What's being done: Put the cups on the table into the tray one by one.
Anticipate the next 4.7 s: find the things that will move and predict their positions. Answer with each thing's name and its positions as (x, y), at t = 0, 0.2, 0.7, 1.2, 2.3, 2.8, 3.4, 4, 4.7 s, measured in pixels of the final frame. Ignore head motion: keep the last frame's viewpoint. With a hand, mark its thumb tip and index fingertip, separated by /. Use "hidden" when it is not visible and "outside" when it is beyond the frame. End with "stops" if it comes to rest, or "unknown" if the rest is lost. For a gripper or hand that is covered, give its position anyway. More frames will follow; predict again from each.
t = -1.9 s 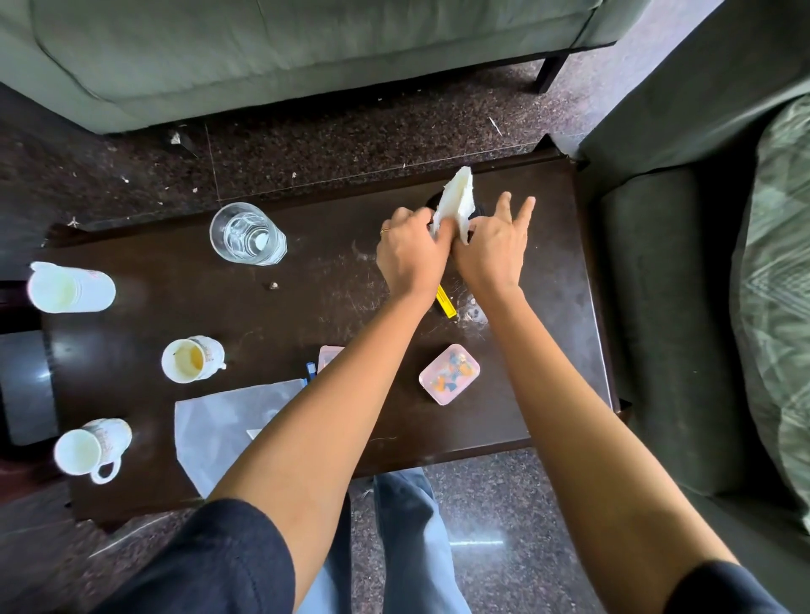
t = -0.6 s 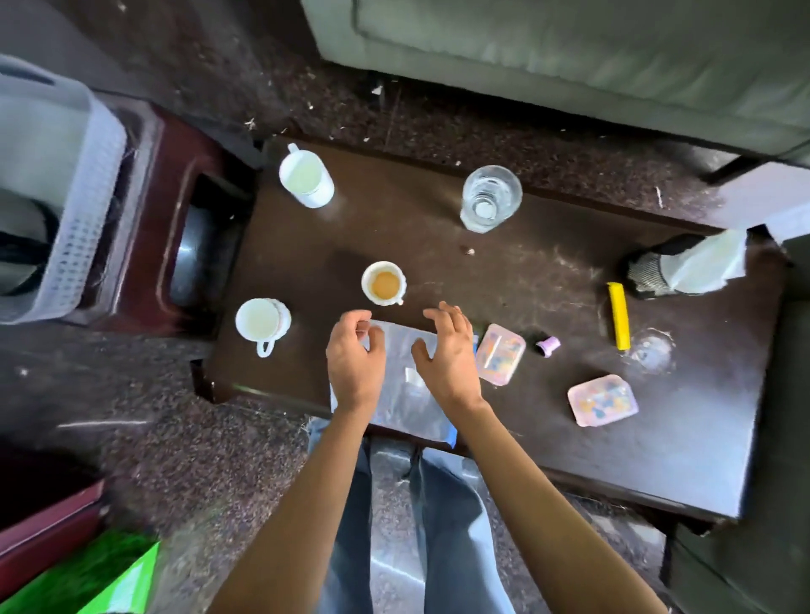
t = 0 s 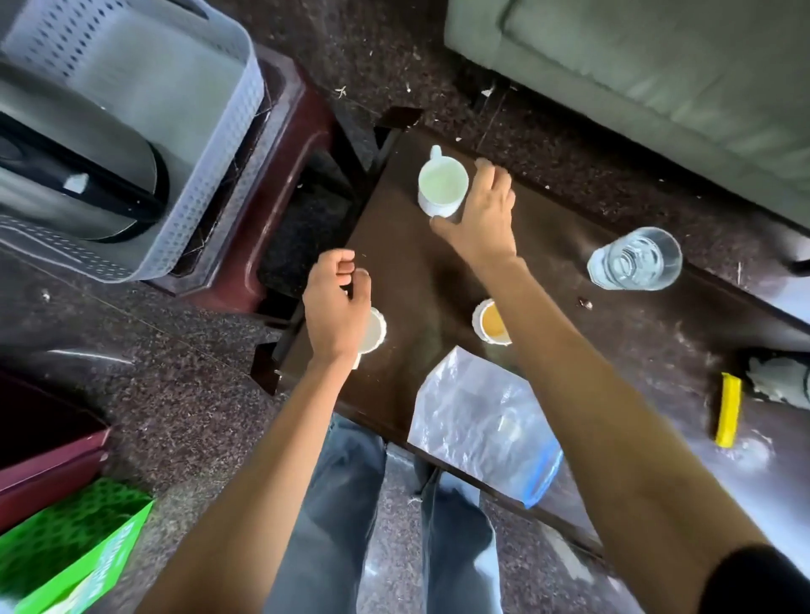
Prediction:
tall white mug: (442, 185) (430, 180) (348, 36) (119, 35) (96, 21) stops
small white mug: (371, 330) (371, 330) (371, 330) (371, 330) (371, 330) (371, 330) (371, 330) (292, 140) (152, 50)
left hand: (359, 269)/(352, 254) (332, 224)/(327, 211) (212, 107)/(196, 90) (152, 103)/(145, 106) (196, 66)/(194, 61) (403, 251)/(399, 236) (322, 266)/(320, 255) (196, 156)/(193, 143) (155, 106)/(147, 105)
right hand: (431, 223)/(479, 170) (402, 208)/(449, 148) (331, 66)/outside (156, 45)/outside outside (462, 323)/(518, 277) (387, 355)/(351, 296) (294, 174)/(278, 98) (166, 74)/outside

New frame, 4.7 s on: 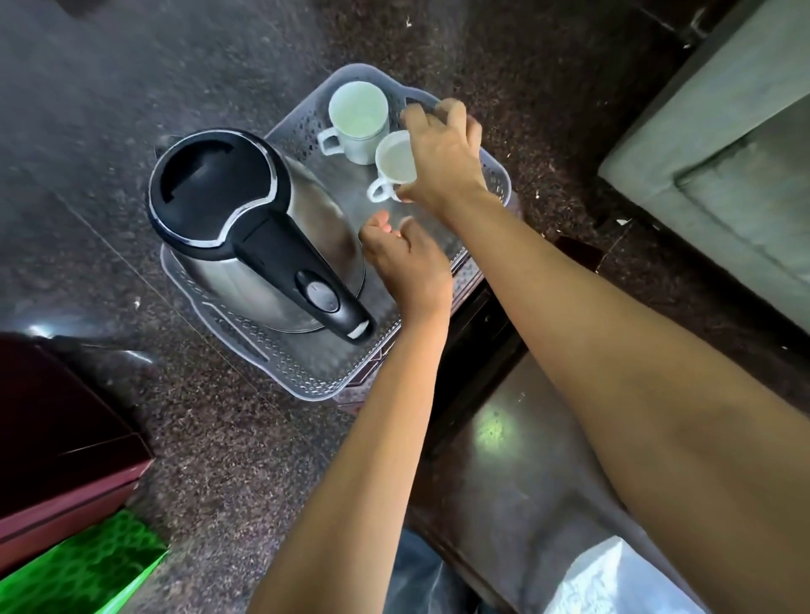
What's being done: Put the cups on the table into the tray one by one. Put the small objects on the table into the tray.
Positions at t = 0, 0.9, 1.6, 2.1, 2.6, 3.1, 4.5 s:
white cup with tea: (676, 523) (676, 523) (671, 428) (452, 192) stops
left hand: (401, 225)/(384, 216) (620, 469)/(606, 442) (556, 417)/(539, 389) (422, 263)/(409, 247) (431, 263)/(421, 244) (575, 429)/(579, 413) outside
right hand: (402, 185)/(412, 118) (641, 509)/(719, 471) (645, 445)/(699, 399) (439, 215)/(484, 148) (447, 211)/(475, 148) (620, 456)/(656, 417) outside

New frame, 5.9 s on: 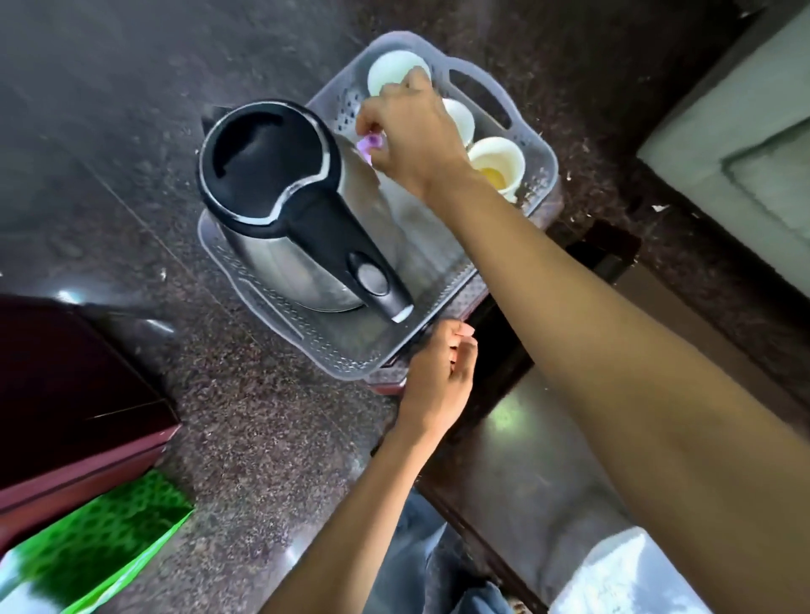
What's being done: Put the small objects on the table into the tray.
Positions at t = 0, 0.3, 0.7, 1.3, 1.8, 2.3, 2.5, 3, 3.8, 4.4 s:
yellow stick clip: outside outside outside outside outside outside (714, 334) (375, 114) (396, 186) hidden
left hand: (465, 338)/(467, 333) (462, 340)/(464, 330) (486, 352)/(485, 341) (748, 596)/(750, 586) outside (687, 501)/(691, 490) (605, 421)/(612, 410) (472, 325)/(473, 316) (521, 344)/(525, 335) (770, 586)/(779, 577)
right hand: (375, 131)/(365, 124) (379, 140)/(369, 139) (529, 126)/(534, 83) outside outside outside (734, 375)/(741, 359) (421, 97)/(409, 93) (565, 190)/(557, 184) (808, 585)/outside

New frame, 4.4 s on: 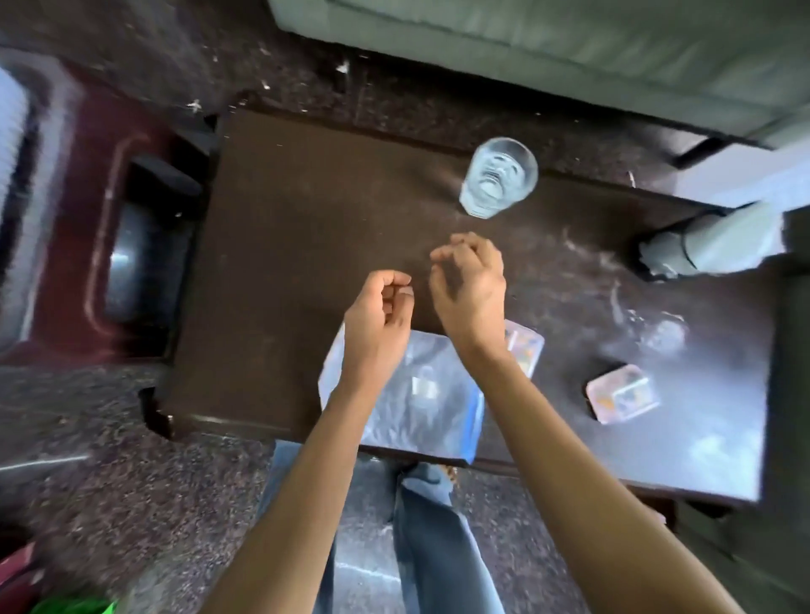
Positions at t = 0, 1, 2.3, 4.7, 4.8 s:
small pink box: (523, 348) (552, 363) outside stops
left hand: (403, 291)/(409, 281) (551, 368)/(530, 325) (585, 414)/(607, 384) unknown
right hand: (443, 274)/(437, 260) (570, 376)/(560, 362) (646, 418)/(652, 408) unknown

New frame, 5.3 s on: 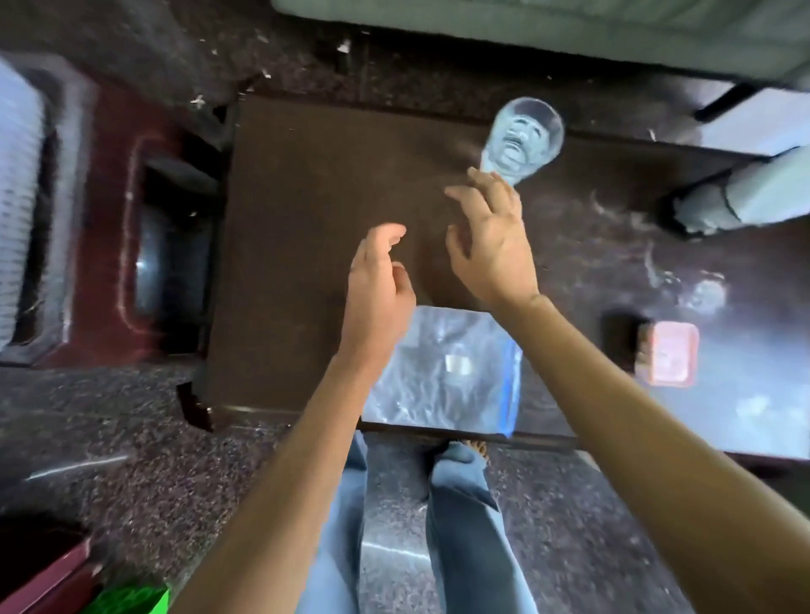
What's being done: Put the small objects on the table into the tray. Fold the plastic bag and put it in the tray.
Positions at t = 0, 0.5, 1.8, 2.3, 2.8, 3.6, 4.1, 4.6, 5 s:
small pink box: (667, 353) (667, 353) hidden hidden outside stops
clear plastic bag with blue zip: (443, 370) (443, 370) (443, 370) (443, 370) (443, 370) (451, 374) (460, 335) (473, 336) (504, 328)
left hand: (388, 269)/(401, 230) (509, 317)/(528, 287) unknown
right hand: (462, 232)/(454, 198) (632, 367)/(702, 327) unknown

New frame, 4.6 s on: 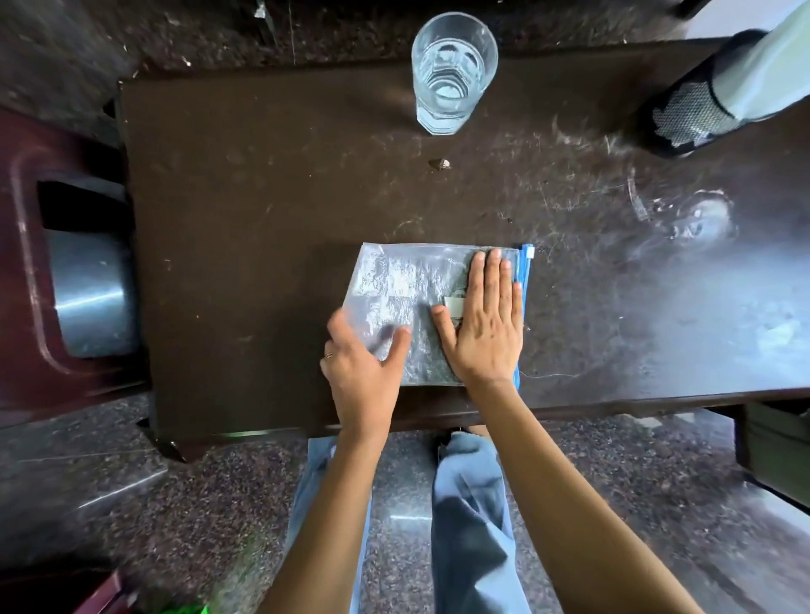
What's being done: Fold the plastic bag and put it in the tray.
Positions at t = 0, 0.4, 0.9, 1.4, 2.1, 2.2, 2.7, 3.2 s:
clear plastic bag with blue zip: (430, 313) (463, 298) (485, 305) (494, 303) (485, 301) (482, 304) (357, 237) outside
left hand: (403, 328)/(352, 316) (451, 352)/(451, 305) (469, 372)/(479, 322) (501, 356)/(515, 311) (587, 369)/(526, 297) (595, 378)/(527, 295) (324, 266)/(334, 288) outside
right hand: (438, 301)/(486, 259) (479, 292)/(481, 258) (455, 311)/(478, 276) (475, 239)/(457, 247) (461, 276)/(459, 218) (465, 275)/(468, 227) (385, 207)/(403, 196) (39, 189)/(40, 186)

